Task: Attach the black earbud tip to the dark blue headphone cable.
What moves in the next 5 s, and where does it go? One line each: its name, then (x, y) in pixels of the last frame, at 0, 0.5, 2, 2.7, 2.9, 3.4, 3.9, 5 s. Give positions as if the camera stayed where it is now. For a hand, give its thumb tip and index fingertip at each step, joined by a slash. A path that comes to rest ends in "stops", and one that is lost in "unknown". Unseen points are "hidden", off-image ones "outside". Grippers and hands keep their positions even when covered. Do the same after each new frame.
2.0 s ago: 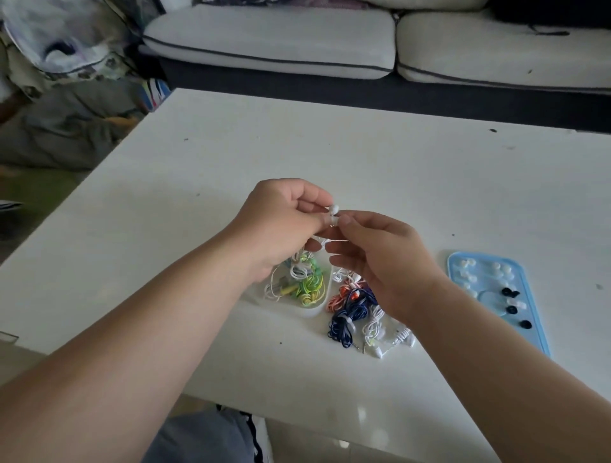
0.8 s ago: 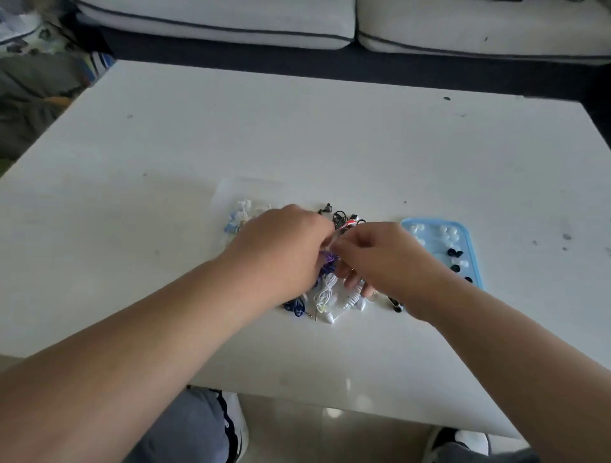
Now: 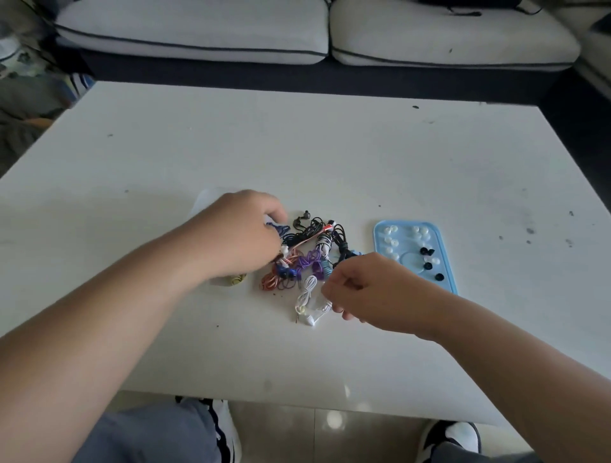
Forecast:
dark blue earphones: (282, 250) (291, 219) (341, 248) (334, 260) (345, 259) (372, 261) (403, 267) (387, 262)
black earbud tip: (411, 281) (411, 281) (411, 281) (411, 281) (411, 281) (411, 281) (411, 281) (407, 233)
left hand: (261, 229)/(288, 228) (312, 203)/(334, 200) (368, 222)/(369, 228) (359, 202)/(368, 202) (355, 202)/(366, 202) (373, 204)/(378, 195) (410, 221)/(416, 215) (390, 224)/(401, 216)
right hand: (323, 287)/(331, 304) (330, 267)/(310, 237) (389, 215)/(368, 224) (414, 191)/(404, 211) (413, 210)/(388, 205) (404, 220)/(394, 222) (416, 236)/(413, 243) (412, 242)/(412, 247)

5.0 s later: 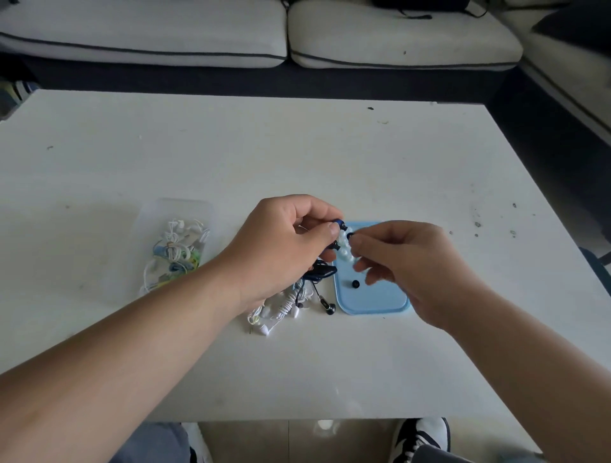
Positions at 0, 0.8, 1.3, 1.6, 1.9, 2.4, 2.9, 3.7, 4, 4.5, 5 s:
dark blue earphones: (319, 269) (312, 270) (321, 266) (317, 265) (318, 267) (318, 270) (322, 271) (319, 264) (313, 264) (307, 260) (300, 269)
black earbud tip: (350, 236) (337, 217) (337, 210) (338, 207) (341, 209) (342, 214) (342, 218) (333, 216) (331, 218) (326, 212) hidden
black earbud tip: (355, 284) (355, 284) (355, 284) (355, 284) (355, 284) (355, 284) (355, 284) (355, 285) (355, 285) (339, 253) (334, 223)
left hand: (329, 228)/(340, 220) (325, 220)/(329, 213) (327, 215)/(329, 207) (327, 212)/(332, 204) (327, 213)/(336, 205) (328, 218)/(337, 209) (330, 222)/(338, 214) (319, 218)/(326, 213) (322, 231)/(325, 224) (317, 230)/(320, 218) (324, 226)/(329, 213)
right hand: (354, 245)/(354, 249) (343, 225)/(338, 231) (346, 222)/(338, 227) (352, 213)/(341, 221) (352, 213)/(338, 220) (353, 219)/(336, 224) (356, 220)/(337, 228) (354, 283)/(357, 288) (360, 288)/(348, 284) (347, 257)/(345, 258) (339, 234)/(342, 224)

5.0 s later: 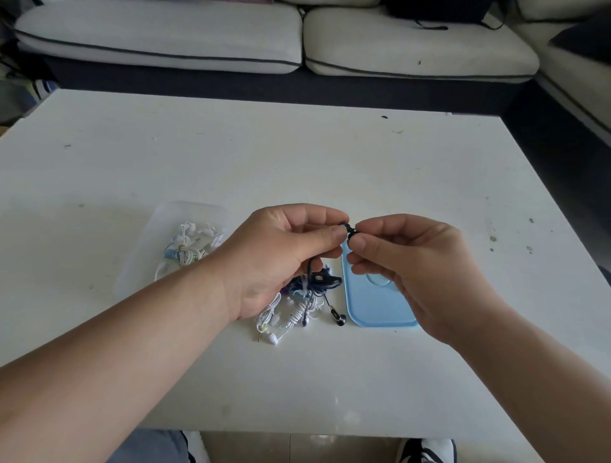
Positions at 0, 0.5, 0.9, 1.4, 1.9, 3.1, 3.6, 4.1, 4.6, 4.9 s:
dark blue earphones: (315, 280) (309, 281) (318, 272) (319, 269) (328, 266) (329, 263) (330, 265) (329, 263) (333, 266) (338, 253)
black earbud tip: (352, 234) (354, 232) (355, 229) (356, 219) (355, 211) (359, 208) (360, 206) (359, 209) stops
left hand: (340, 236)/(346, 223) (342, 235)/(346, 225) (342, 228)/(346, 218) (339, 224)/(344, 210) (341, 216)/(346, 203) (347, 215)/(348, 201) (346, 218)/(349, 204) (343, 217)/(346, 204) (345, 217)/(347, 208) (342, 218)/(344, 210)
right hand: (356, 246)/(359, 235) (359, 242)/(359, 228) (363, 239)/(361, 227) (369, 224)/(357, 231) (362, 220)/(350, 223) (368, 216)/(357, 222) (368, 217)/(357, 221) (371, 214)/(356, 221) (364, 218)/(353, 225) (361, 221)/(350, 227)

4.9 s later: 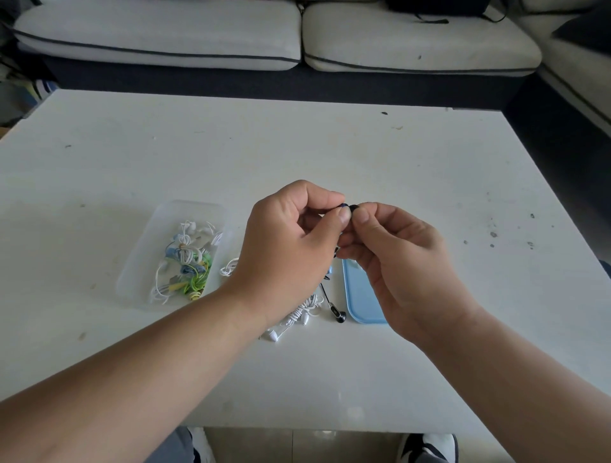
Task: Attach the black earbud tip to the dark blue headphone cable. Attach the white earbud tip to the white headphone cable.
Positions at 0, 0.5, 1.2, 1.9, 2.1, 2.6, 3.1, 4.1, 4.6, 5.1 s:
dark blue earphones: (336, 250) (344, 208) (326, 263) (317, 267) (305, 267) (220, 244) (171, 271) (171, 256) stops
white earphones: (263, 321) (263, 321) (263, 321) (263, 321) (263, 321) (263, 321) (263, 321) (246, 293) (237, 279) (252, 248)
black earbud tip: (353, 207) (351, 202) (355, 207) (345, 207) (334, 206) hidden hidden hidden hidden hidden
left hand: (340, 215)/(342, 208) (342, 216)/(343, 209) (337, 210)/(345, 199) (328, 210)/(337, 203) (316, 208)/(325, 201) (242, 172)/(239, 163) (177, 225)/(187, 213) (276, 300)/(269, 294) (267, 248)/(278, 235) (272, 233)/(303, 233)
right hand: (359, 219)/(348, 225) (360, 218)/(345, 220) (362, 220)/(354, 210) (354, 217)/(343, 212) (346, 217)/(333, 214) (281, 202)/(281, 203) (205, 229)/(198, 233) (315, 298)/(328, 319) (290, 303)/(288, 277) (308, 256)/(297, 253)

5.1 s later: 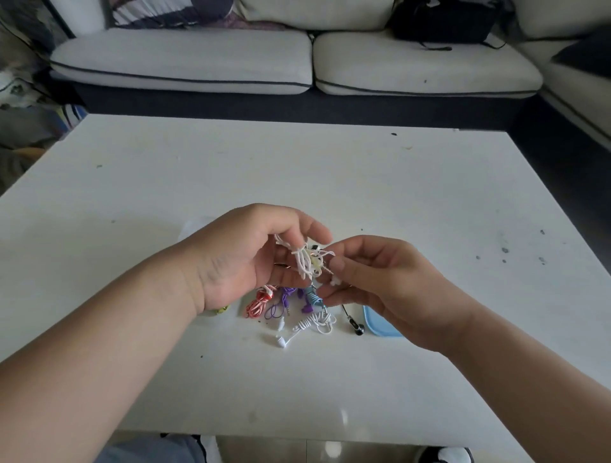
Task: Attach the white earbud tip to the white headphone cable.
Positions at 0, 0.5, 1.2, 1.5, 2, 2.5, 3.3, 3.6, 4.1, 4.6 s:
white earphones: (307, 260) (360, 286) (353, 281) (357, 289) (360, 277) (356, 281) (329, 281) (332, 277) (334, 269) (343, 258)
white earbud tip: hidden hidden hidden hidden (384, 273) (384, 273) (379, 280) (372, 255) (378, 232) (374, 227)
left hand: (305, 247)/(331, 247) (362, 294)/(367, 275) (381, 246)/(381, 255) (381, 257)/(383, 265) (381, 245)/(384, 249) (377, 244)/(376, 253) (347, 244)/(349, 251) (350, 238)/(352, 246) (351, 228)/(358, 237) (349, 226)/(351, 234)
right hand: (334, 269)/(323, 266) (381, 273)/(366, 273) (395, 268)/(381, 259) (382, 276)/(384, 265) (460, 237)/(452, 240) (404, 267)/(399, 271) (382, 281)/(374, 287) (377, 262)/(375, 263) (373, 246)/(378, 237) (373, 237)/(378, 230)

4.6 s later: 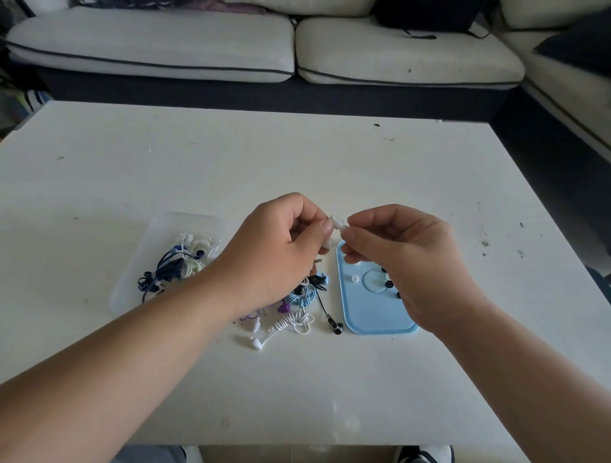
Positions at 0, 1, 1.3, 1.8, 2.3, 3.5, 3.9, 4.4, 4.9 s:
white earphones: (317, 258) (320, 255) (319, 257) (333, 243) (340, 239) (338, 238) (338, 240) (317, 266) (318, 274)
white earbud tip: (344, 227) (345, 222) (347, 222) (346, 225) (359, 213) (355, 212) (358, 208) (346, 221) (331, 235)
left hand: (323, 224)/(326, 231) (324, 219)/(328, 228) (325, 219)/(329, 228) (335, 228)/(339, 228) (340, 221)/(347, 218) (339, 220)/(341, 220) (342, 217)/(341, 216) (337, 220)/(334, 224) (331, 232)/(331, 230)
right hand: (349, 235)/(354, 228) (352, 230)/(349, 217) (356, 232)/(341, 225) (354, 234)/(341, 230) (359, 221)/(341, 221) (352, 219)/(346, 226) (363, 213)/(356, 216) (365, 243)/(367, 250) (364, 277)/(356, 285)

